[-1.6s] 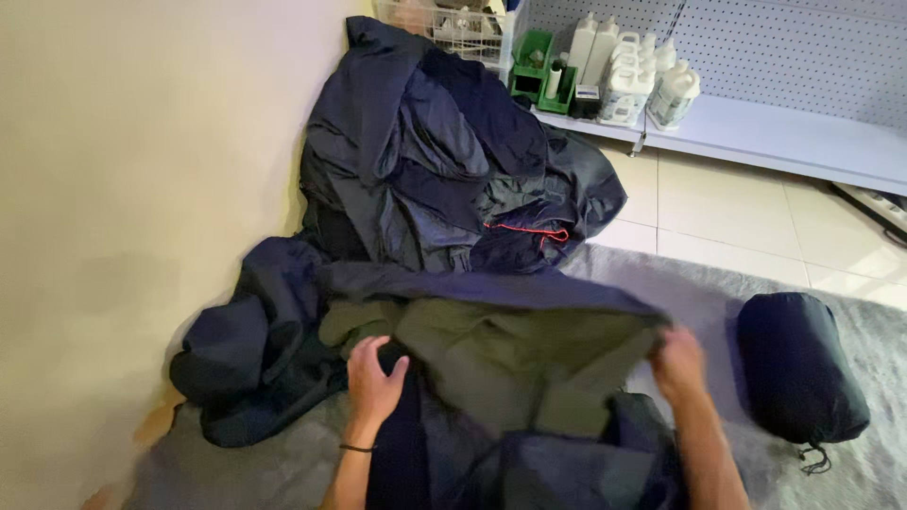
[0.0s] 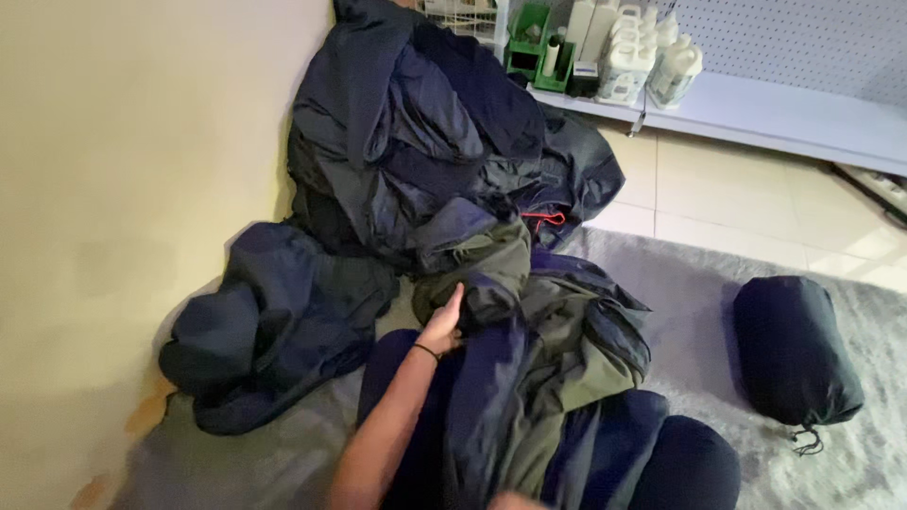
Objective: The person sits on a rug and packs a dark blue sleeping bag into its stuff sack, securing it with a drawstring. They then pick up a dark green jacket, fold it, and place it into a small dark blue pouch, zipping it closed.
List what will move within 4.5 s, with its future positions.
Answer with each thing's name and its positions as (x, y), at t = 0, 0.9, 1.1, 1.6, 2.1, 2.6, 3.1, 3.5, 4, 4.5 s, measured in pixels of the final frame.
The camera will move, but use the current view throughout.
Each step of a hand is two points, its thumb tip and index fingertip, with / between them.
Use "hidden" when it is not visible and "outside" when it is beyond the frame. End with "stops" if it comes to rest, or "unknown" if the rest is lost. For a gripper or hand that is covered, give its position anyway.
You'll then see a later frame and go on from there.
dark jacket with olive green lining: (531, 361) (458, 376) (474, 380) (493, 374) (505, 372) (514, 364) (515, 362) (516, 366) (516, 374) (503, 378)
left hand: (475, 285)/(460, 311) (301, 358)/(299, 309) (354, 310)/(369, 283) (443, 289)/(437, 278) (539, 316)/(532, 298) (493, 300)/(482, 301) (468, 299)/(459, 302) (491, 325)/(476, 288) (516, 332)/(513, 326) (405, 329)/(404, 327)

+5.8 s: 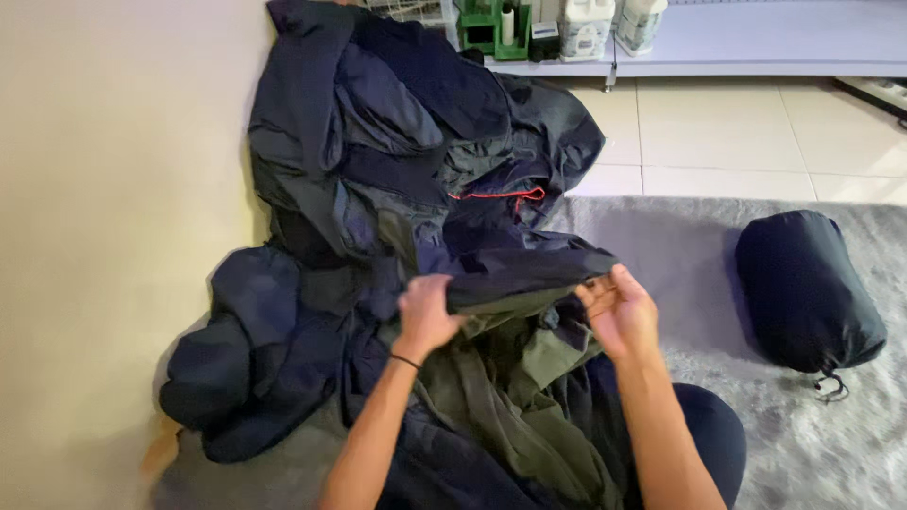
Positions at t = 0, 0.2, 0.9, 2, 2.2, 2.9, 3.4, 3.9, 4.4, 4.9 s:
dark jacket with olive green lining: (510, 368) (495, 363) (532, 378) (473, 366) (489, 363) (551, 173) (566, 218) (563, 213) (564, 210) (569, 216)
left hand: (466, 321)/(449, 287) (390, 309)/(340, 283) (498, 345)/(500, 352) (290, 284)/(300, 310) (344, 293)/(342, 314) (468, 281)/(470, 294) (498, 325)/(499, 331) (492, 325)/(489, 337) (502, 326)/(497, 340) (509, 353)/(493, 361)
right hand: (616, 275)/(611, 279) (664, 271)/(657, 261) (611, 275)/(605, 274) (503, 431)/(498, 373) (574, 323)/(577, 319) (625, 216)/(648, 205) (494, 344)/(502, 334) (502, 339)/(505, 329) (530, 300)/(531, 300) (592, 271)/(597, 266)

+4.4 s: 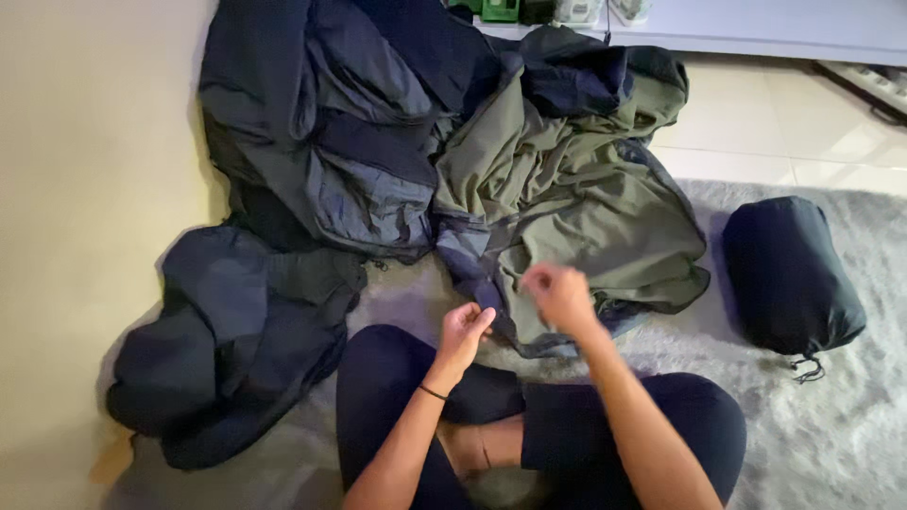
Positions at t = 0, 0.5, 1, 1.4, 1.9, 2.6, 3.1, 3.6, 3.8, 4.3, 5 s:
dark jacket with olive green lining: (564, 191) (562, 196) (562, 196) (544, 201) (551, 190) (562, 188) (562, 194) (564, 192) (571, 184) (581, 192) (580, 201)
left hand: (496, 314)/(490, 328) (499, 341)/(483, 349) (502, 345)/(488, 351) (484, 329)/(468, 337) (491, 299)/(472, 316) (489, 311)/(492, 318) (486, 315)/(484, 323) (472, 315)/(473, 323) (480, 300)/(475, 312) (567, 307)/(555, 324) (550, 307)/(546, 331)
right hand: (526, 287)/(526, 286) (583, 253)/(587, 248) (590, 243)/(583, 246) (627, 208)/(624, 210) outside (498, 320)/(503, 316) (518, 304)/(517, 312) (568, 296)/(557, 306) (570, 302)/(557, 307) (568, 333)/(567, 329) (567, 357)/(575, 354)

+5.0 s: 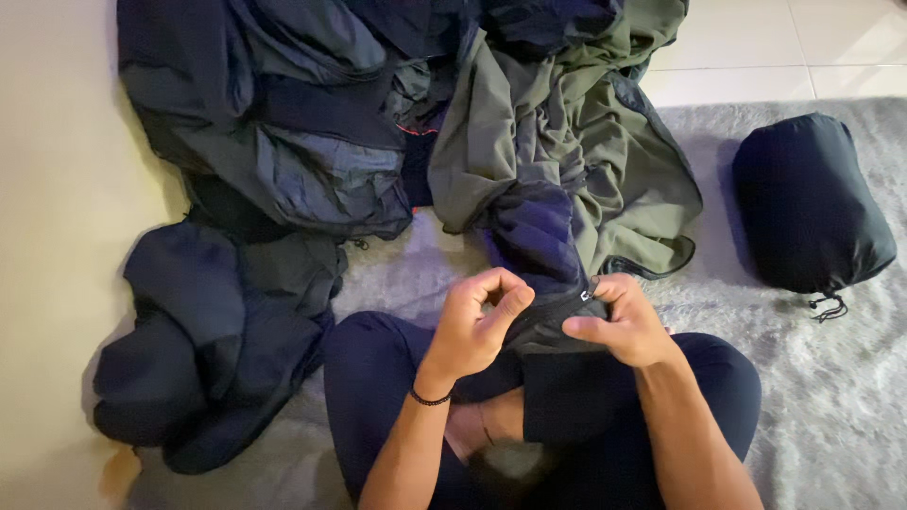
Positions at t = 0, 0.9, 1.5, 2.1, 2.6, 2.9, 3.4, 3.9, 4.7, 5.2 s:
dark jacket with olive green lining: (560, 156) (558, 151) (566, 171) (552, 174) stops
left hand: (531, 290)/(529, 316) (518, 304)/(507, 324) (410, 310)/(397, 327) (429, 310)/(422, 257) (535, 292)/(521, 309) (518, 270)/(518, 296) (499, 252)/(507, 272) (553, 311)/(532, 331) (554, 314)/(521, 318) (545, 309)/(519, 315)
right hand: (560, 335)/(568, 331) (578, 263)/(577, 283) (693, 231)/(683, 252) (634, 311)/(647, 229) (559, 321)/(573, 235) (582, 305)/(579, 250) (554, 329)/(548, 265) (561, 318)/(556, 256) (542, 306)/(543, 283) (549, 303)/(548, 297)

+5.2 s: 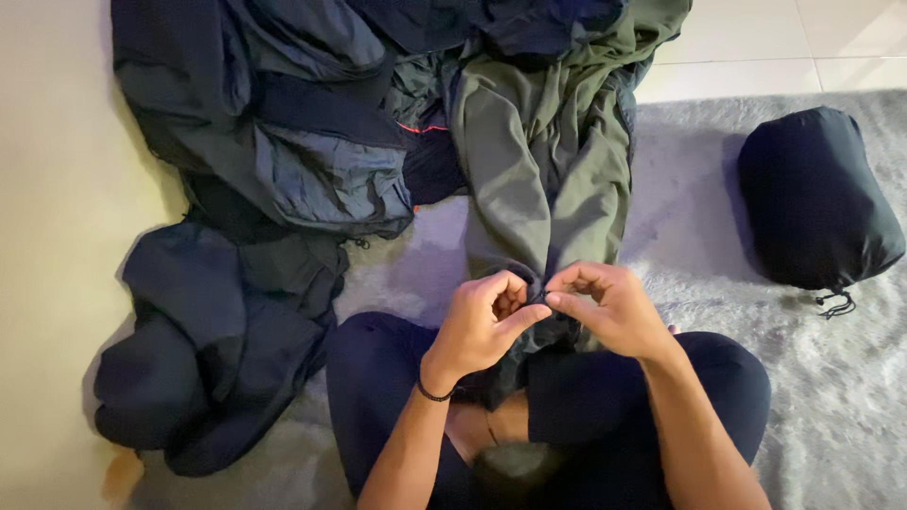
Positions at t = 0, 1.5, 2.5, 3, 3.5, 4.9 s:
left hand: (547, 311)/(521, 318) (518, 328)/(527, 302) (324, 249)/(336, 249) (542, 313)/(547, 301) (513, 274)/(519, 282) (479, 264)/(487, 270)
right hand: (551, 304)/(550, 298) (669, 230)/(665, 233) (705, 224)/(701, 228) (668, 229)/(666, 231) (541, 271)/(538, 308) (532, 283)/(544, 318)

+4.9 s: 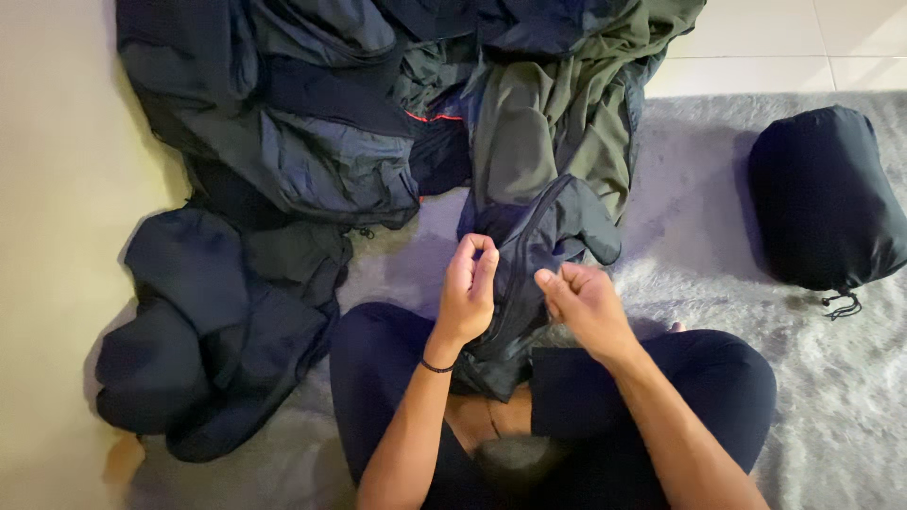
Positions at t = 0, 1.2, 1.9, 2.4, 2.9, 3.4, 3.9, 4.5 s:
left hand: (488, 257)/(495, 263) (477, 251)/(483, 257) (486, 252)/(499, 260) (517, 260)/(510, 294) (495, 249)/(491, 273) (520, 266)/(507, 294) (495, 253)/(497, 282) (512, 262)/(498, 297)
right hand: (540, 277)/(552, 313) (515, 311)/(545, 334) (527, 291)/(539, 324) (529, 287)/(539, 314) (529, 304)/(545, 328) (540, 274)/(547, 304) (540, 291)/(555, 319) (556, 273)/(566, 304)

